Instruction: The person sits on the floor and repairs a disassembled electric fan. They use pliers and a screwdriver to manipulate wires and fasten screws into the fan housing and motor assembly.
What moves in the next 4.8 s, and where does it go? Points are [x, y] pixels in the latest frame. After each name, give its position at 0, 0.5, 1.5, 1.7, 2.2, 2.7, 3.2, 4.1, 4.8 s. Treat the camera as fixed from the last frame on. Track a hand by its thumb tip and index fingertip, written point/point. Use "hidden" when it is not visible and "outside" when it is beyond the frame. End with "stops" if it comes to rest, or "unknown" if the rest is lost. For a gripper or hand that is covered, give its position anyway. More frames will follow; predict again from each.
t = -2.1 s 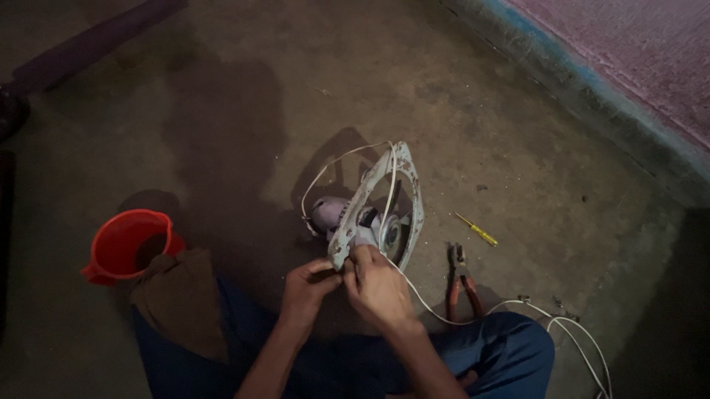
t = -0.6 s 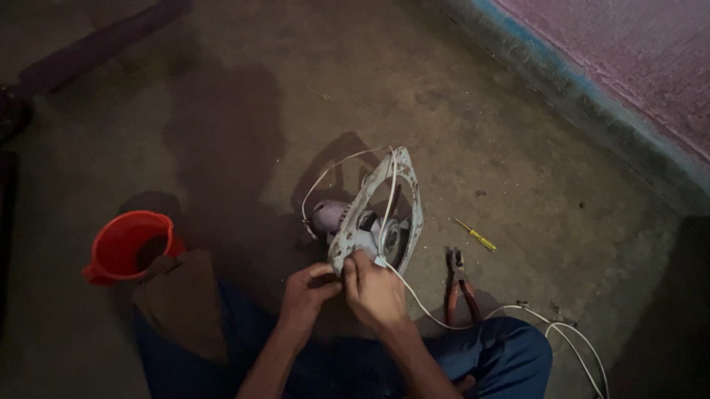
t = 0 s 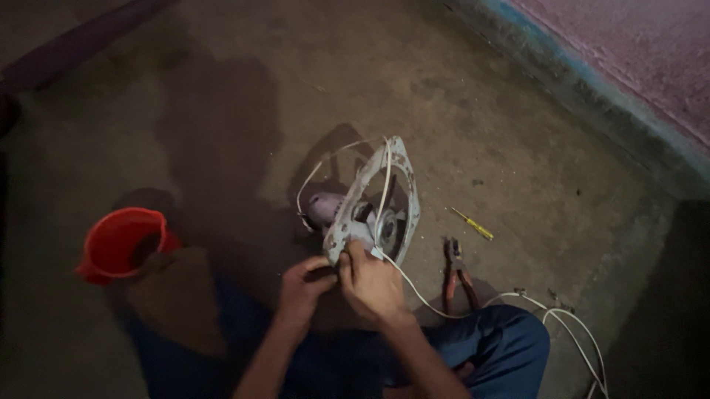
grey metal exhaust fan: [366, 207] [372, 223] stops
small metal bolt with nut: hidden hidden [572, 324] [538, 323] [401, 320] [411, 325] [407, 324] [405, 325] [399, 331]
left hand: [335, 280]/[337, 263] [320, 282]/[321, 265] [299, 322]/[302, 326] [353, 335]/[352, 327] [391, 327]/[393, 320] [400, 329]/[401, 323] [397, 326]/[397, 321] [394, 328]/[393, 322] [388, 329]/[392, 324]
right hand: [342, 257]/[350, 250] [426, 259]/[427, 259] [577, 310]/[580, 310] [508, 306]/[505, 299] [409, 333]/[406, 317] [423, 334]/[423, 321] [413, 341]/[417, 320] [408, 339]/[413, 319] [416, 341]/[412, 328]

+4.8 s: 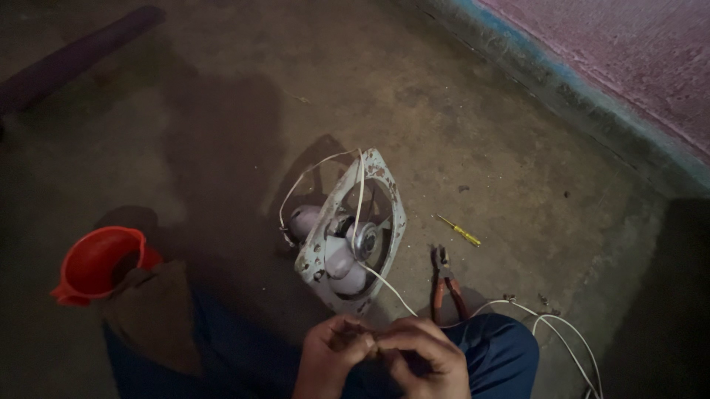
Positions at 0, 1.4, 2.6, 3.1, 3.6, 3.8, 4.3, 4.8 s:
grey metal exhaust fan: [349, 233] [344, 240] [335, 255] [333, 255] [349, 247] [351, 245] [348, 238] [351, 233]
small metal bolt with nut: [375, 342] [411, 308] [374, 176] [370, 177] [374, 179] stops
left hand: [366, 340]/[370, 335] [304, 179]/[310, 184] [331, 187]/[334, 192] [326, 191]/[326, 192] [326, 194]/[329, 200] [324, 199]/[327, 202] [313, 193]/[316, 192] [323, 186]/[326, 189]
right hand: [391, 353]/[386, 340] [413, 321]/[416, 312] [378, 180]/[380, 175] [372, 179]/[377, 178] [377, 183]/[382, 176] stops

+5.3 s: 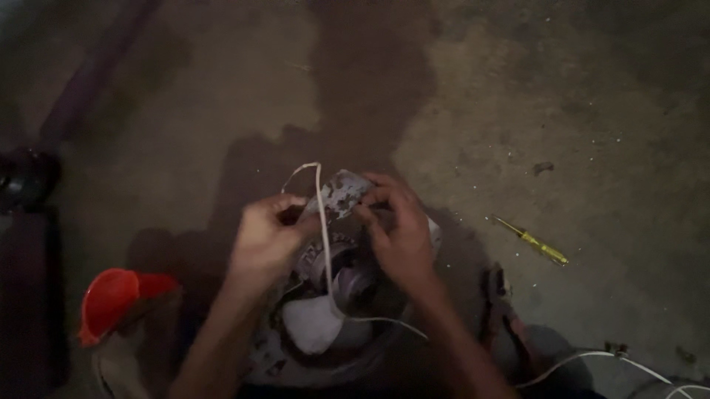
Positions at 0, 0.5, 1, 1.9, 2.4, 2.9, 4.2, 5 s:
grey metal exhaust fan: [335, 277] [330, 283] [318, 281] [318, 280] [323, 279] [320, 278] [326, 271] [327, 262]
small metal bolt with nut: [359, 203] [332, 210] hidden hidden hidden hidden hidden hidden
small metal bolt with nut: [616, 348] [616, 348] [616, 348] [616, 348] [616, 348] [616, 348] [623, 360] outside
left hand: [322, 216]/[326, 211] [318, 212]/[324, 216] [309, 202]/[318, 200] [293, 196]/[305, 192] [294, 197]/[307, 193] [297, 197]/[310, 192] [301, 205]/[299, 194] outside
right hand: [359, 207]/[371, 197] [346, 220]/[342, 203] [322, 220]/[315, 201] [302, 199]/[328, 194] [308, 201]/[337, 193] [300, 202]/[326, 191] [634, 348]/[640, 341] outside

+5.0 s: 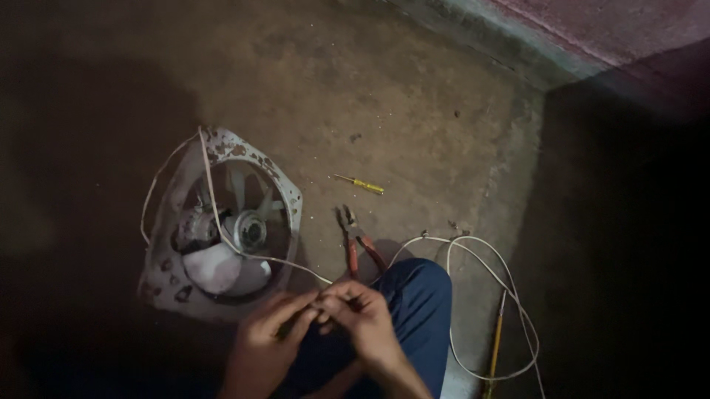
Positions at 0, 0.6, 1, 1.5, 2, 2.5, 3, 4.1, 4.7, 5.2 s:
small metal bolt with nut: [317, 304] hidden hidden hidden hidden [249, 376] hidden [220, 274] [211, 284] [197, 287]
left hand: [315, 312]/[314, 289] [309, 333]/[309, 329] [275, 362]/[265, 354] [269, 360]/[263, 355] [250, 367]/[251, 356] [252, 383]/[254, 372] [207, 359]/[214, 348] [213, 293]/[218, 281] [211, 288]/[216, 278] [200, 291]/[210, 281]
right hand: [328, 300]/[322, 301] [344, 313]/[341, 309] [416, 230]/[424, 229] [453, 228]/[452, 222] [451, 229]/[459, 230] [264, 375]/[261, 365] [270, 350]/[270, 341] [245, 264]/[243, 255] [238, 279]/[239, 273] [229, 282]/[226, 271]

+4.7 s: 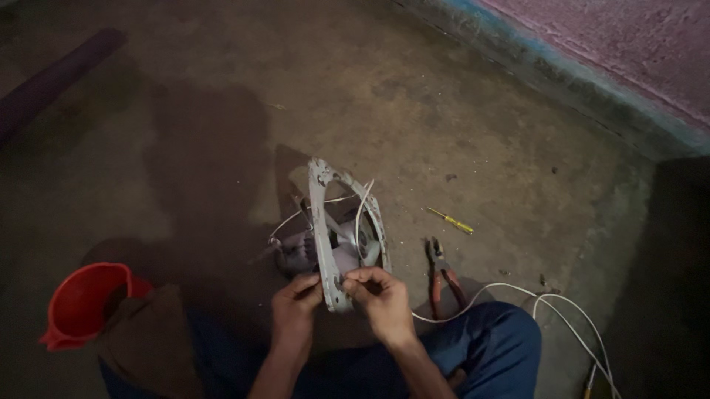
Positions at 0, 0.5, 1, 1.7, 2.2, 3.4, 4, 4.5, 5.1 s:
left hand: [324, 287]/[328, 280] [320, 287]/[326, 280] [336, 306]/[333, 286] [336, 306]/[333, 284] [335, 309]/[333, 285] stops
right hand: [348, 284]/[348, 280] [343, 285]/[342, 275] [342, 284]/[338, 274] [341, 288]/[337, 277] [332, 281]/[339, 281] [333, 283]/[341, 289] [332, 278]/[338, 286] [331, 281]/[341, 284] [336, 289]/[345, 283]

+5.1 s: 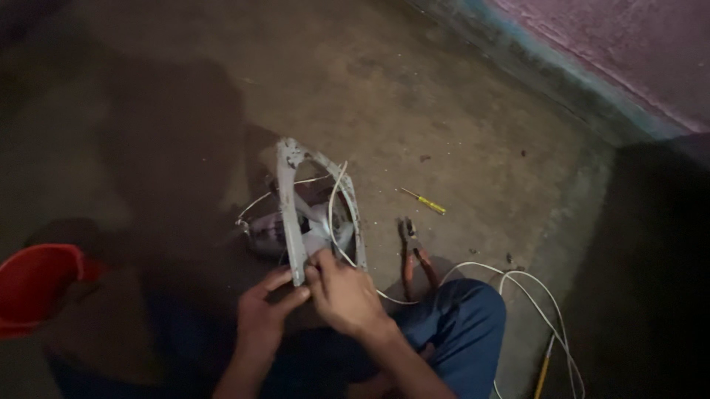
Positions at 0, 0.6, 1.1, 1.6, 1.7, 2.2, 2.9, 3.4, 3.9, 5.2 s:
small dark metal bolt: [520, 268] [520, 268] [520, 268] hidden hidden hidden hidden hidden [524, 272] [350, 317]
left hand: [309, 294]/[303, 271] [307, 295]/[306, 271] [306, 296]/[307, 275] [310, 291]/[302, 269] [314, 286]/[295, 267] [262, 224]/[259, 221] [282, 277]/[284, 274] [270, 285]/[266, 280] [254, 290]/[243, 292] [333, 333]/[333, 324]
right hand: [312, 269]/[320, 263] [306, 270]/[314, 263] [310, 276]/[315, 264] [339, 267]/[333, 262] [364, 289]/[346, 268] [376, 310]/[361, 268] [289, 304]/[298, 268] [511, 242]/[510, 238] [533, 262]/[536, 263] [351, 334]/[358, 318]

